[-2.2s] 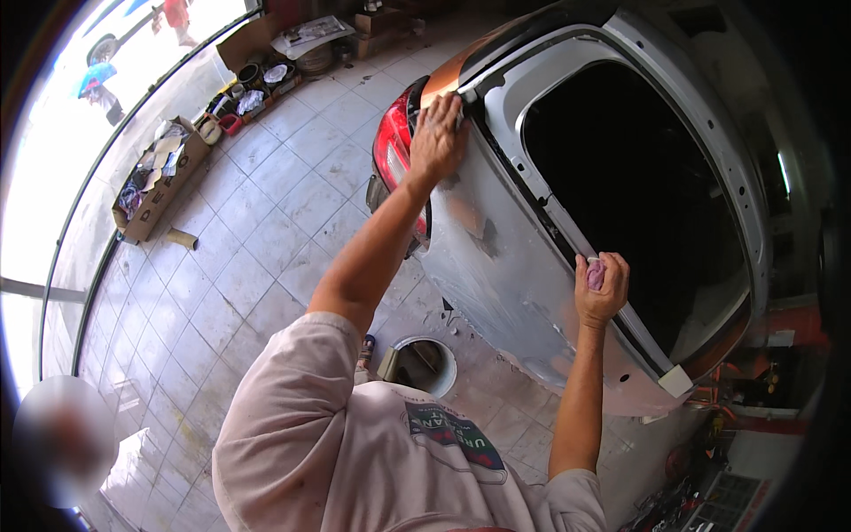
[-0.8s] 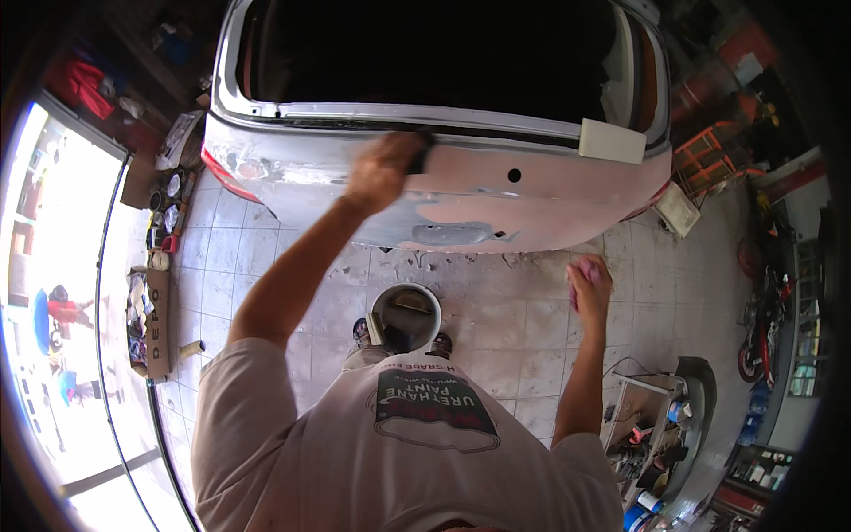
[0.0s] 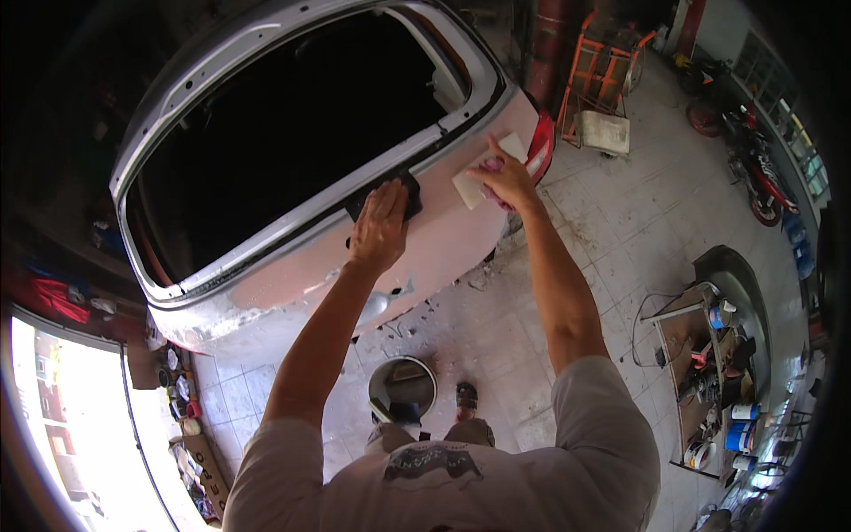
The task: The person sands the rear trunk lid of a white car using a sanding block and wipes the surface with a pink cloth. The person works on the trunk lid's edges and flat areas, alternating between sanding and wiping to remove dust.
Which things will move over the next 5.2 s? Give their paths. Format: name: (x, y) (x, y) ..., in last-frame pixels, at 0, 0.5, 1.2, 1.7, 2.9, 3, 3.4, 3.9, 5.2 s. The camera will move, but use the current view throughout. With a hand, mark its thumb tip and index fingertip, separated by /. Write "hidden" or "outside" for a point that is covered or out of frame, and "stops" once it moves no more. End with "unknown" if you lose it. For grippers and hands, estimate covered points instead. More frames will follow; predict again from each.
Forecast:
black sandpaper sheet: (387, 198) (387, 202) (490, 98) (487, 100) (380, 210) (365, 214) (468, 128) (313, 266) (204, 324)
pink cloth: (491, 173) (474, 194) (563, 375) (571, 385) (432, 413) (436, 410) (491, 364) (562, 355) (234, 284)
cream rectangular sanding block: (488, 170) (483, 187) (555, 355) (562, 368) (398, 408) (397, 400) (400, 398) stops
left hand: (398, 222)/(403, 187) (404, 222)/(407, 186) (510, 114)/(505, 98) (511, 111)/(500, 90) (402, 220)/(387, 182) (374, 232)/(375, 201) (484, 137)/(478, 121) (347, 268)/(327, 239) (214, 327)/(195, 311)
right hand: (472, 182)/(488, 136) (469, 211)/(475, 180) (562, 355)/(575, 352) (569, 365)/(582, 360) (415, 393)/(420, 393) (421, 390)/(425, 392) (481, 342)/(483, 342) (554, 336)/(564, 337) (234, 281)/(221, 276)

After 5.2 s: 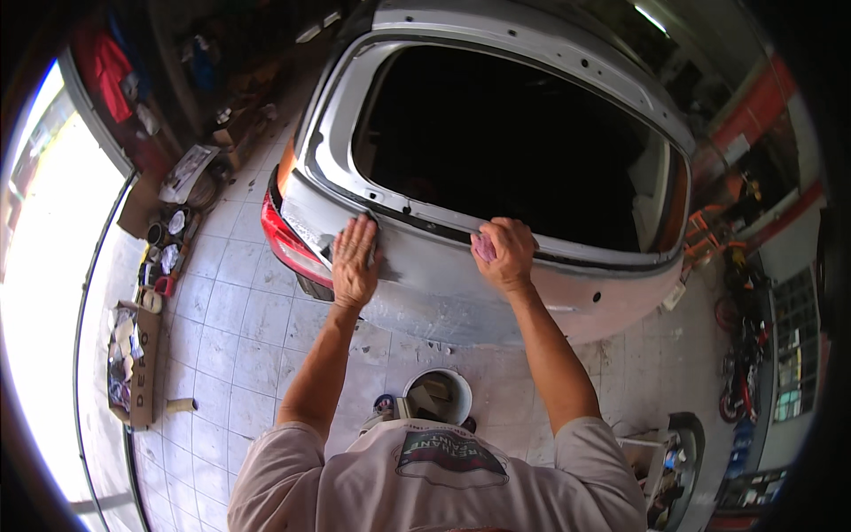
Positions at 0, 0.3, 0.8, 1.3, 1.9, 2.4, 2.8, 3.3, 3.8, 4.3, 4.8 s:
black sandpaper sheet: (362, 239) (422, 296) (444, 229) (461, 239) stops
pink cloth: (484, 246) (491, 296) (559, 366) (527, 366) (527, 380) (432, 402) (438, 405) (444, 407) (502, 400) (515, 370) (503, 378)
small beige sandpaper piece: hidden (497, 267) (563, 344) hidden hidden hidden hidden hidden hidden hidden hidden
left hand: (376, 251)/(373, 221) (401, 277)/(401, 249) (453, 208)/(426, 173) (510, 312)/(516, 323) (520, 375)/(521, 364) (435, 403)/(435, 398) (422, 417)/(421, 413) (441, 416)/(434, 413) (509, 422)/(508, 411) (515, 365)/(510, 342) (494, 345)/(487, 329)
right hand: (476, 239)/(483, 229) (514, 257)/(502, 260) (582, 337)/(569, 342) (559, 358)/(543, 342) (542, 384)/(539, 347) (487, 460)/(469, 462) (473, 493)/(458, 485) (470, 471)/(455, 464) (503, 394)/(491, 383) (524, 356)/(516, 341) (518, 357)/(489, 353)

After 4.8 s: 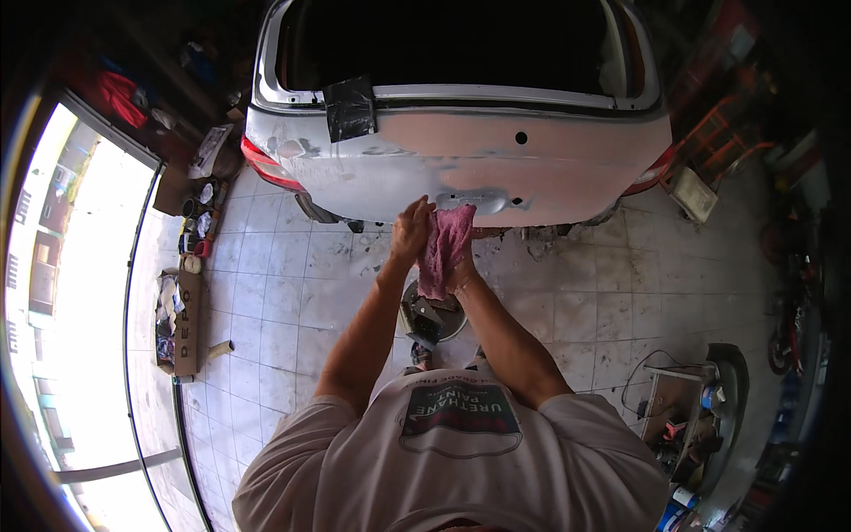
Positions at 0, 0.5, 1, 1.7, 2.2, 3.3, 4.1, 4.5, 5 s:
pink cloth: (447, 245) (434, 260) (426, 282) (528, 258) (564, 251) (607, 191) outside outside outside
left hand: (428, 208)/(427, 197) (404, 248)/(407, 253) (378, 240)/(388, 254) (517, 240)/(519, 223) (576, 232)/(567, 211) (551, 181)/(581, 180) (277, 118)/(255, 129) (293, 115)/(278, 122) (297, 116)/(281, 121)
right hand: (455, 217)/(424, 216) (435, 233)/(418, 248) (440, 285)/(447, 262) (511, 228)/(494, 220) (543, 227)/(543, 208) (601, 166)/(605, 166) outside outside outside

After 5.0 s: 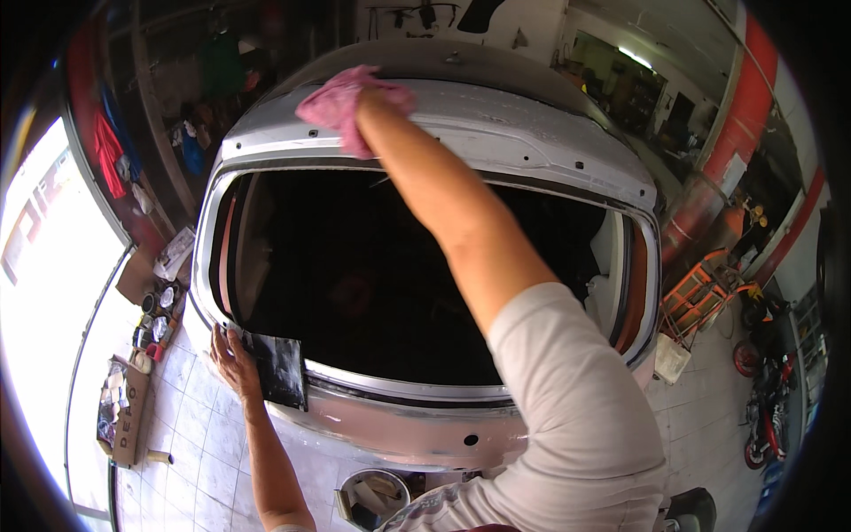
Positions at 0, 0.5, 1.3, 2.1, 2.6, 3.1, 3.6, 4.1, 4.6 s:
black sandpaper sheet: (278, 370) (278, 370) (251, 369) (411, 140) (438, 118) (478, 121) (389, 84) (322, 86) (493, 104)
pink cloth: (348, 106) (565, 122) (465, 119) (617, 162) (609, 163) (597, 154) (629, 172) (628, 179) (671, 224)
left hand: (229, 330)/(216, 323) (250, 361)/(229, 344) (247, 371)/(239, 350) (421, 148)/(403, 122) (438, 121)/(427, 110) (501, 129)/(487, 114) (407, 101)/(398, 90) (320, 98)/(317, 94) (492, 113)/(468, 98)
right hand: (324, 116)/(336, 102) (535, 122)/(527, 108) (416, 110)/(426, 96) (599, 145)/(597, 130) (597, 154)/(594, 134) (583, 142)/(575, 128) (615, 158)/(609, 145) (615, 162)/(611, 146) (666, 211)/(663, 205)

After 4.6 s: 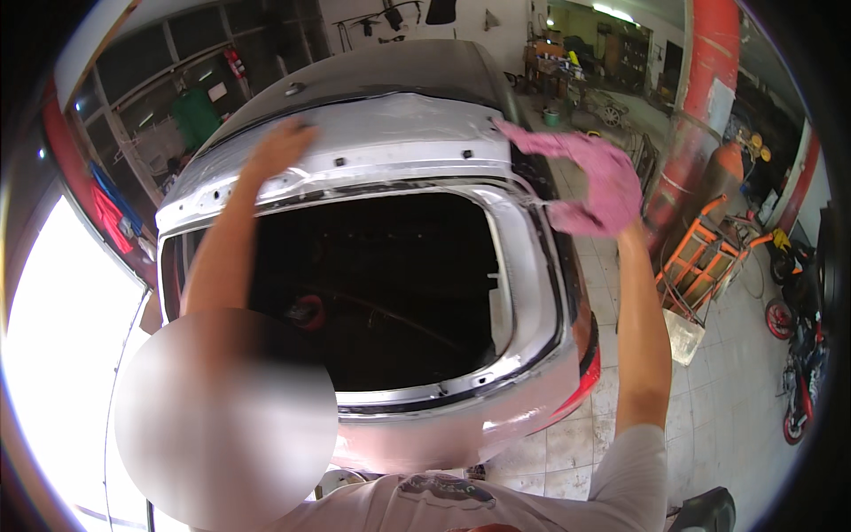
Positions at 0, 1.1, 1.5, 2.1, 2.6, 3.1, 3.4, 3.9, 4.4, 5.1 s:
black sandpaper sheet: (300, 129) (456, 123) (480, 147) (386, 145) (353, 159) (349, 168) (325, 180) (363, 177) (419, 128) (433, 110)
pink cloth: (596, 180) (534, 322) (528, 326) (540, 328) (538, 328) (540, 327) (530, 328) (526, 328) (527, 328) (543, 176)
left hand: (313, 134)/(307, 125) (492, 125)/(476, 103) (510, 167)/(500, 130) (410, 147)/(395, 123) (368, 178)/(376, 139) (353, 194)/(381, 151) (331, 216)/(355, 172) (369, 213)/(402, 174) (443, 134)/(429, 115) (468, 119)/(457, 102)
right hand: (579, 165)/(581, 157) (544, 328)/(520, 312) (540, 323)/(519, 309) (506, 336)/(520, 313) (508, 334)/(527, 306) (532, 330)/(531, 301) (510, 330)/(509, 311) (500, 332)/(503, 310) (509, 331)/(510, 311) (507, 186)/(513, 163)

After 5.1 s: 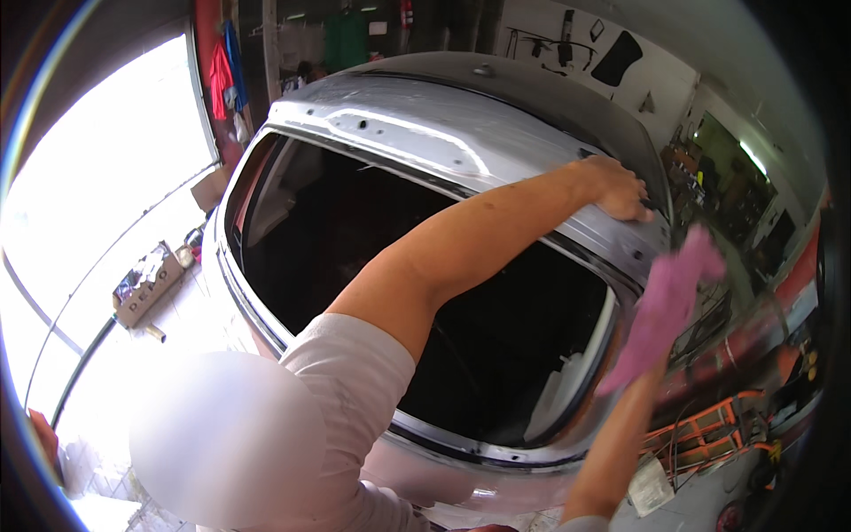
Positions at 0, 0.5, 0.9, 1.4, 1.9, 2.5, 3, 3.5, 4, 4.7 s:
black sandpaper sheet: (618, 182) (512, 135) (430, 112) (350, 100) (347, 110) (320, 95) (321, 94) (301, 111) (221, 163) (288, 133)
pink cloth: (668, 303) (566, 151) (556, 148) (542, 145) (493, 148) (468, 133) (448, 120) (414, 113) (334, 111) (538, 147)
left hand: (646, 215)/(639, 188) (423, 77)/(415, 75) (362, 82)/(360, 87) (362, 100)/(369, 93) (353, 106)/(359, 94) (319, 99)/(328, 92) (324, 97)/(334, 92) (297, 123)/(307, 109) (223, 154)/(234, 148) (296, 141)/(301, 121)
right hand: (635, 293)/(649, 273) (550, 162)/(562, 141) unknown

